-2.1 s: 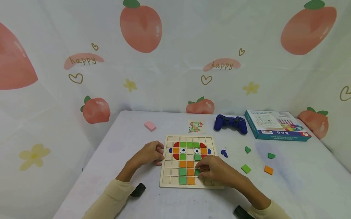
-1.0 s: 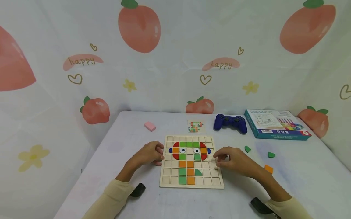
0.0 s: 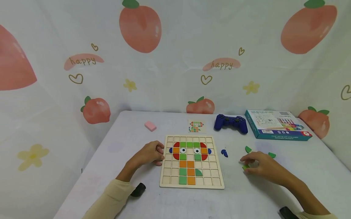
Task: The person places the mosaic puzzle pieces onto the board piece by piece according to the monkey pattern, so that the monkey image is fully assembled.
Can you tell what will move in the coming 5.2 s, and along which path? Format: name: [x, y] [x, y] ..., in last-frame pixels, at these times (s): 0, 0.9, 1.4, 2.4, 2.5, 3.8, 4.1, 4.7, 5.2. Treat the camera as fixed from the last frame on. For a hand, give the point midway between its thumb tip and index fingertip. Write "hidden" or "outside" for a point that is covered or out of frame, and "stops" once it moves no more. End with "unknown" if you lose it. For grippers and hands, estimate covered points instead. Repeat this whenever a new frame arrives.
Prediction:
light green square puzzle piece: [246, 167] [247, 169] [235, 165] [196, 162] [192, 163] [175, 171] stops
right hand: [241, 169] [246, 171] [233, 168] [193, 164] [189, 165] [171, 174] [171, 174] [189, 157] [212, 145]

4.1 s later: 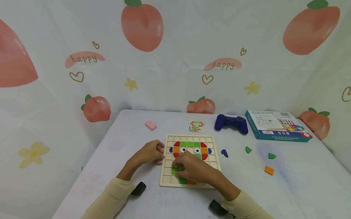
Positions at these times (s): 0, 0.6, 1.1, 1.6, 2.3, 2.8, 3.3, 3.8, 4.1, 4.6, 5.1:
green quarter-circle puzzle piece: [248, 150] [248, 150] [248, 150] [248, 150] [248, 150] [248, 150] [246, 149] [238, 146] [230, 145] [216, 147] [204, 152]
right hand: [171, 173] [190, 156] [213, 145] [229, 145] [246, 148] [245, 149] [246, 150] [237, 149] [229, 148] [215, 149] [202, 154]

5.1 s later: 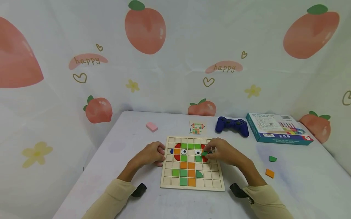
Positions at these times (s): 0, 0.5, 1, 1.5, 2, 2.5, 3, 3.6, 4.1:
green quarter-circle puzzle piece: [205, 154] [192, 160] [181, 163] [176, 164] stops
right hand: [203, 156] [190, 163] [178, 165] [174, 167] [173, 168] [184, 161] [213, 160] [244, 167] [263, 172]

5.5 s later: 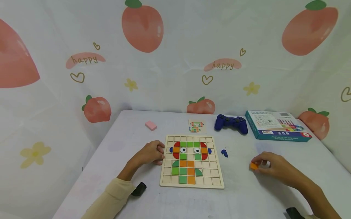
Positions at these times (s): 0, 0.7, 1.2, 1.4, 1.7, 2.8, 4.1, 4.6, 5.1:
orange square puzzle piece: [254, 166] [226, 163] [207, 166] [199, 167] [192, 169] [174, 178] stops
right hand: [254, 168] [225, 167] [204, 169] [196, 170] [189, 172] [171, 181] [203, 154] [226, 149] [246, 149]

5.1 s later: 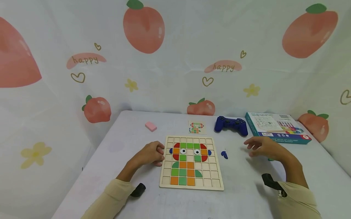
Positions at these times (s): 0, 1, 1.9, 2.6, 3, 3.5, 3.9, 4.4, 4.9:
green quarter-circle puzzle piece: [271, 159] [271, 158] [266, 156] [254, 147] [239, 145] [221, 146] [208, 150] [196, 159] [182, 169]
right hand: [246, 151] [269, 157] [266, 157] [251, 149] [236, 148] [219, 148] [206, 153] [192, 161] [178, 172]

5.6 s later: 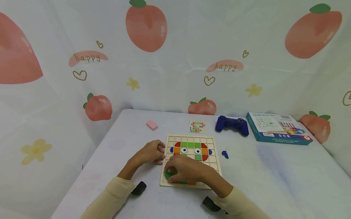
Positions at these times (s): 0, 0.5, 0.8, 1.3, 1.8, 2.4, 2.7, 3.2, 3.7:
right hand: [164, 180] [162, 182] [162, 183] [161, 182] [172, 174] [199, 162] [209, 158] [220, 155] [223, 156]

